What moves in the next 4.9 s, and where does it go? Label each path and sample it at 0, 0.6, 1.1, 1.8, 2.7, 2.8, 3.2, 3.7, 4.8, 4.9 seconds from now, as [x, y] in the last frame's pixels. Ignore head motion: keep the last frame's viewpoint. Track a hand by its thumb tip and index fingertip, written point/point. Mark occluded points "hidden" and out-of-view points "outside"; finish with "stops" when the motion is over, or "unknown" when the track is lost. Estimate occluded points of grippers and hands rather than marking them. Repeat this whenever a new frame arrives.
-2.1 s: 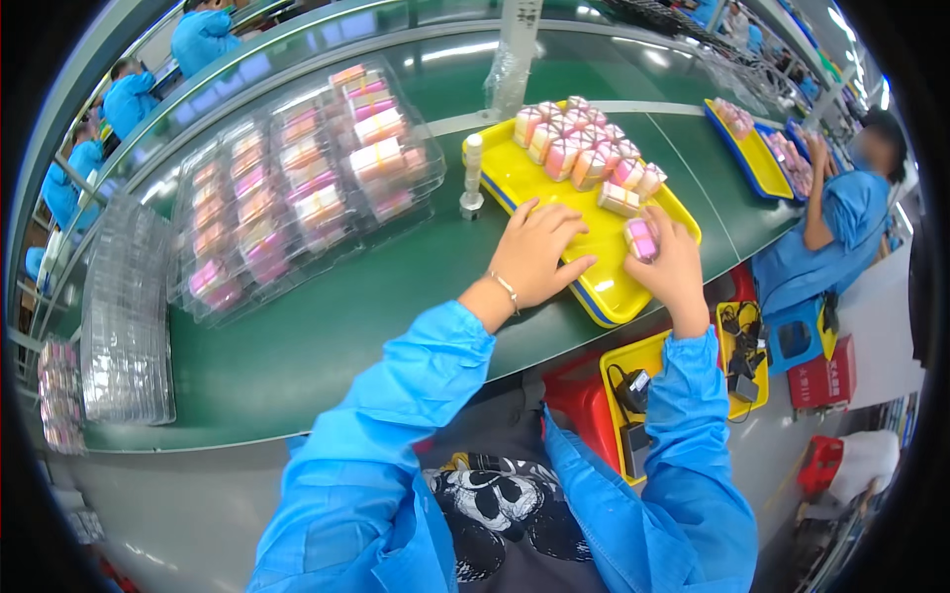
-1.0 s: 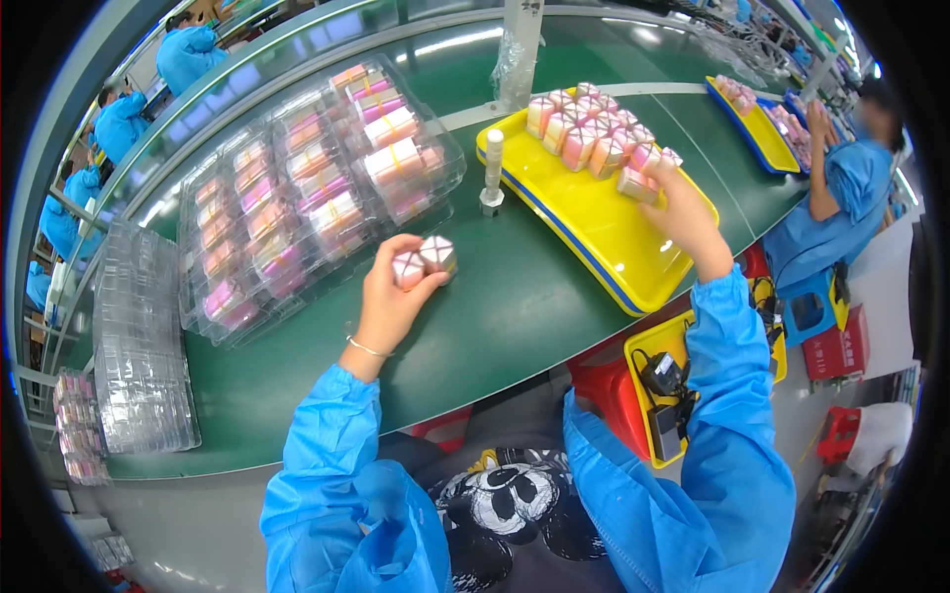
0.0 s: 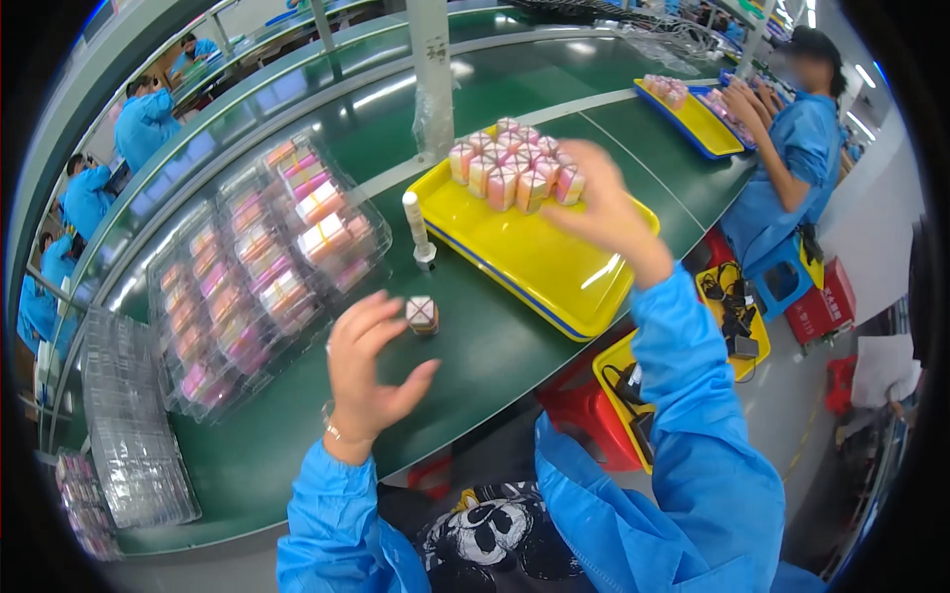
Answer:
large bunch of wedge sponge bundles: [514, 176] [528, 170] [545, 182] [269, 419] [276, 417] [278, 417] [278, 416] [282, 415] [265, 426] [265, 426]
small bunch of wedge sponge bundles: [515, 135] [515, 135] [515, 135] [515, 135] [515, 135] [515, 135] [498, 141] [507, 143] [368, 417] [367, 414]
left hand: [430, 362]/[401, 322] [516, 215]/[490, 135] [529, 216]/[516, 149] [282, 453]/[219, 400] [269, 445]/[213, 429] [264, 446]/[217, 429] [264, 447]/[227, 430] [270, 446]/[232, 430] [395, 469]/[335, 439] [410, 461]/[348, 424]
right hand: [544, 212]/[559, 141] [552, 202]/[554, 144] [562, 216]/[554, 163] [317, 436]/[253, 386] [557, 132]/[583, 91] [539, 149]/[561, 98] [483, 160]/[495, 120] [497, 162]/[511, 133] [396, 445]/[366, 409] [394, 443]/[364, 408]

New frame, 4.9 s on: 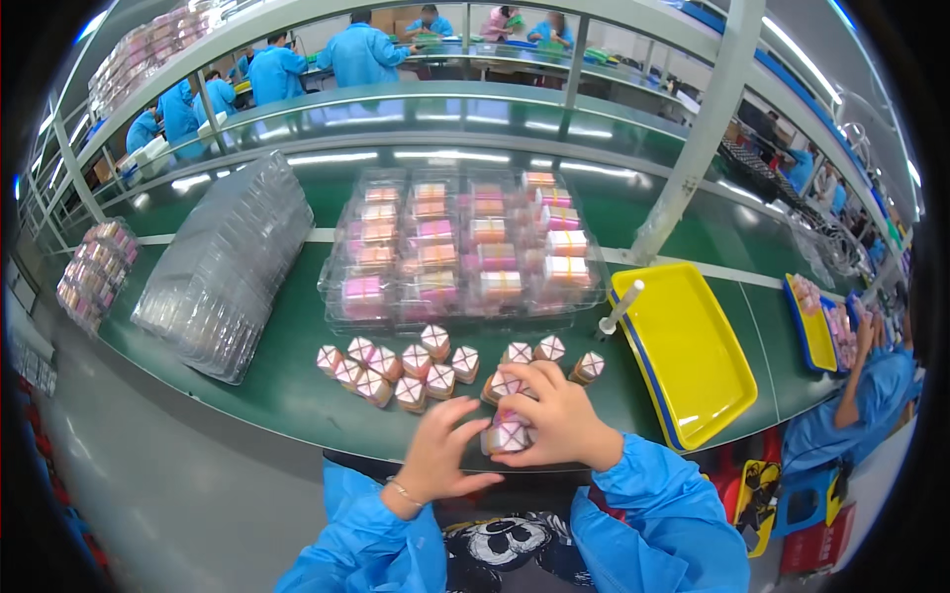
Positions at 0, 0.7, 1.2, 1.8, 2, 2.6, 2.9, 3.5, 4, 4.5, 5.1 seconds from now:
white-handled metal press tool: [622, 308] [622, 308] [622, 308] [622, 308] [622, 308] [619, 298] [641, 295] [667, 381] [569, 406] [564, 404] [570, 413]
small bunch of wedge sponge bundles: [509, 412] [503, 383] hidden hidden hidden hidden hidden hidden hidden hidden hidden
white and pink wedge sponge bundle: hidden [486, 419] [485, 416] [501, 439] [544, 435] [541, 428] [545, 430] [546, 431] [545, 430] [541, 433] [538, 435]
left hand: [499, 469]/[478, 412] [503, 437]/[499, 418] [499, 431]/[484, 397] [515, 455]/[517, 421] [548, 450]/[553, 417] [546, 445]/[546, 415] [549, 445]/[550, 416] stops
right hand: [502, 448]/[505, 407] [517, 388]/[522, 378] [532, 421]/[545, 397] [611, 386]/[618, 372] [619, 358]/[621, 343] [608, 266]/[607, 269] [645, 256]/[635, 267] [709, 333]/[687, 343] [637, 345]/[613, 388] [579, 359]/[580, 394] [561, 381]/[562, 412]

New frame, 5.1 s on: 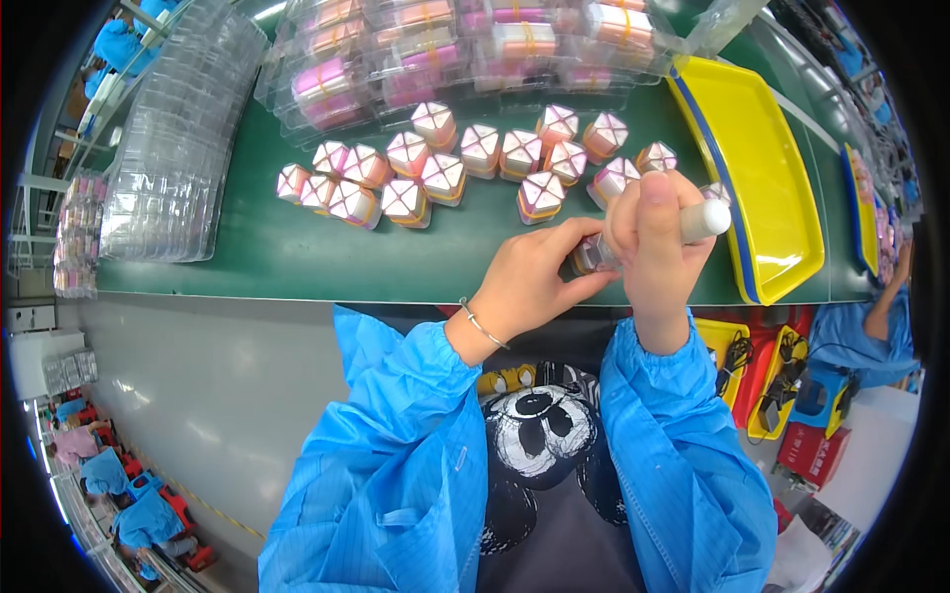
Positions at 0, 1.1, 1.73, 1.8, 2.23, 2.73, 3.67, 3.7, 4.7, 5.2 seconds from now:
white-handled metal press tool: [661, 234] [722, 233] [739, 210] [738, 210] [771, 230] [704, 283] [713, 265] [708, 263] [622, 253] [640, 264]
white and pink wedge sponge bundle: [588, 255] [594, 248] [617, 266] [622, 266] [678, 248] hidden hidden hidden [698, 262] [698, 262]
pink wedge sponge bundle: [715, 194] [715, 194] [715, 194] [715, 194] [727, 206] [659, 259] [580, 275] [583, 273] [579, 275] [574, 278]
left hand: [610, 276]/[600, 228] [602, 274]/[598, 220] [588, 215]/[625, 240] [603, 225]/[618, 237] [692, 271]/[657, 221] [607, 317]/[576, 230] [615, 302]/[600, 245] [615, 298]/[596, 242] [616, 280]/[588, 228] [616, 287]/[600, 234]
right hand: [639, 177]/[635, 228] [770, 183]/[741, 212] [704, 195]/[721, 185] [703, 196]/[722, 185] [733, 204]/[741, 189] [646, 286]/[657, 222] [756, 213]/[712, 205] [741, 211]/[694, 205] [570, 236]/[573, 236] [584, 283]/[599, 283]

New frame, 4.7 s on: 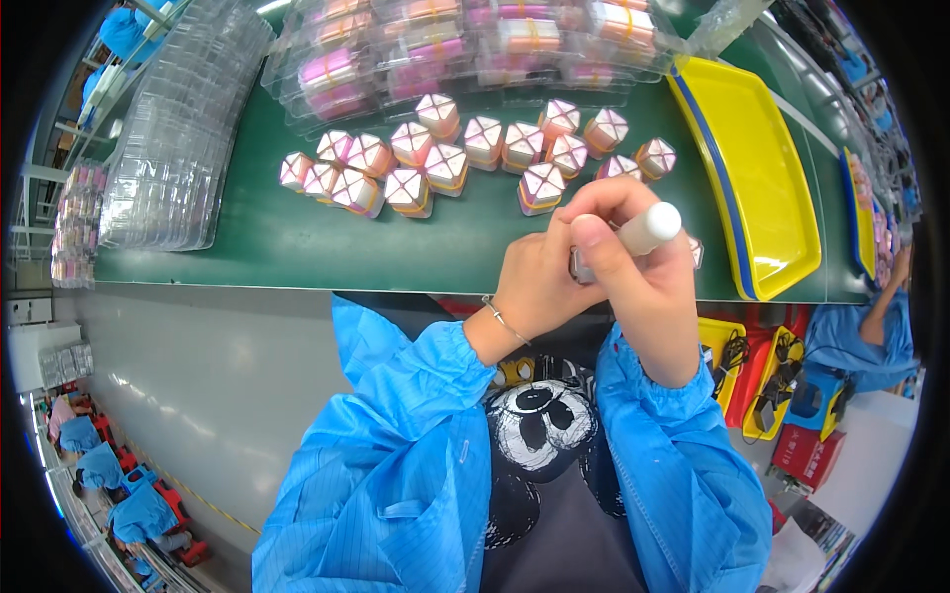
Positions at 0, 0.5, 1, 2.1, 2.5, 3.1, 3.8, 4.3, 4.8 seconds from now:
white-handled metal press tool: [623, 242] [641, 251] [639, 259] [642, 261] [686, 253] [628, 250] [667, 257] [699, 238] [652, 230]
pink wedge sponge bundle: [579, 267] [574, 269] [571, 269] [577, 270] [582, 262] [579, 290] [638, 230] [654, 233] [654, 233]
pink wedge sponge bundle: [540, 188] [540, 188] [540, 188] [540, 188] [540, 188] [540, 188] [550, 199] [585, 244] [581, 246]
left hand: [615, 273]/[588, 222] [615, 280]/[600, 227] [609, 283]/[599, 238] [605, 287]/[595, 248] [613, 290]/[597, 236] [540, 162]/[592, 216] [557, 223]/[541, 176] [581, 271]/[585, 222] [586, 272]/[583, 225]
right hand: [572, 223]/[575, 224] [586, 267]/[601, 269] [589, 239]/[607, 262] [606, 237]/[624, 267] [752, 217]/[724, 254] [580, 259]/[581, 254] [659, 251]/[649, 223] [740, 188]/[718, 154] [630, 188]/[606, 173]

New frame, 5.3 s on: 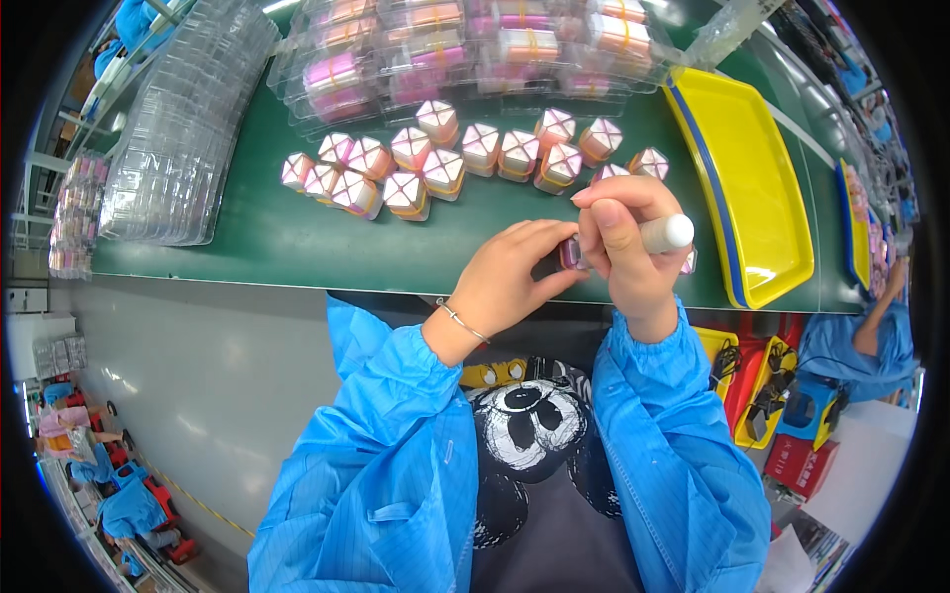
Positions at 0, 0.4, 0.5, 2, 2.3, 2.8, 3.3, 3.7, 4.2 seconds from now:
white-handled metal press tool: [635, 242] [645, 240] [700, 239] [655, 250] [731, 279] [597, 236] [567, 240] [579, 234] [574, 231]
pink wedge sponge bundle: [572, 254] [573, 248] [575, 243] [606, 242] stops
pale pink wedge sponge bundle: [609, 178] [609, 178] [609, 178] [623, 175] [532, 225] [531, 256] stops
left hand: [575, 279]/[572, 230] [576, 272]/[576, 225] [576, 264]/[576, 221] [608, 189]/[617, 151] [536, 246]/[528, 199] [539, 281]/[530, 236] [534, 279]/[524, 234] [538, 280]/[526, 238] [544, 281]/[533, 235]
right hand: [594, 209]/[577, 200] [638, 211]/[613, 188] [718, 191]/[696, 159] [637, 248]/[636, 200] [734, 227]/[716, 195] [587, 184]/[550, 164] [507, 214]/[486, 211] [529, 203]/[510, 213] [529, 192]/[514, 209]

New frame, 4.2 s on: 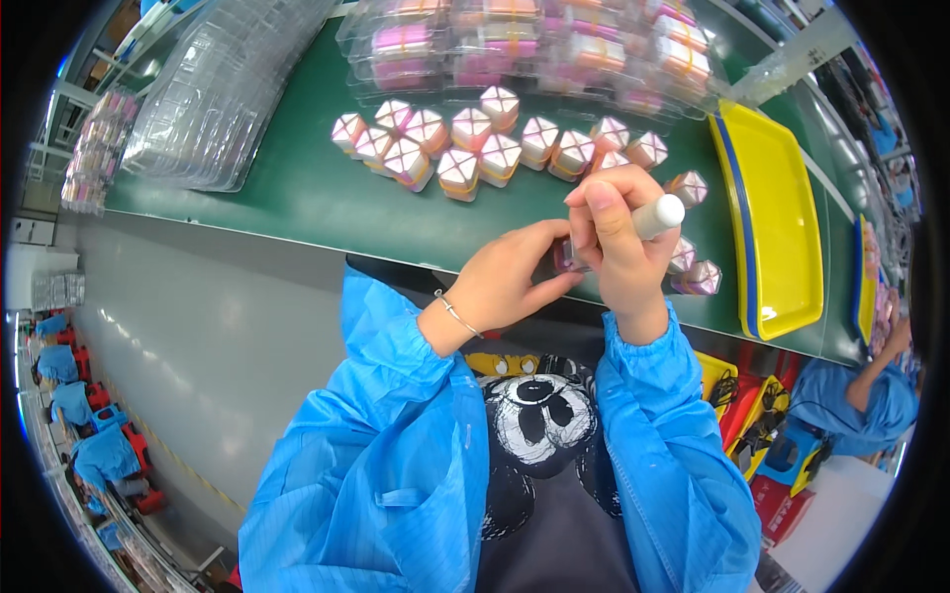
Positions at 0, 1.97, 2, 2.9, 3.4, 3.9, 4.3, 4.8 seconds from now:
white-handled metal press tool: [626, 231] [786, 313] [789, 319] [766, 381] [716, 340] [705, 307] [665, 253] [654, 253]
peach wedge sponge bundle: [686, 190] [709, 192] [715, 191] [551, 195] stops
pale pink wedge sponge bundle: [566, 256] [757, 258] [760, 260] [727, 305] [649, 294] [564, 257] stops
left hand: [576, 280]/[572, 233] [698, 213]/[719, 177] [702, 216]/[724, 175] [564, 216]/[552, 168] [605, 292]/[620, 228] [566, 280]/[563, 237] stops
right hand: [591, 188]/[572, 202] [755, 295]/[763, 279] [758, 297]/[766, 285] [740, 364]/[730, 356] [674, 324]/[664, 317] [727, 268]/[739, 232] [651, 209]/[652, 184] [620, 220]/[602, 211]

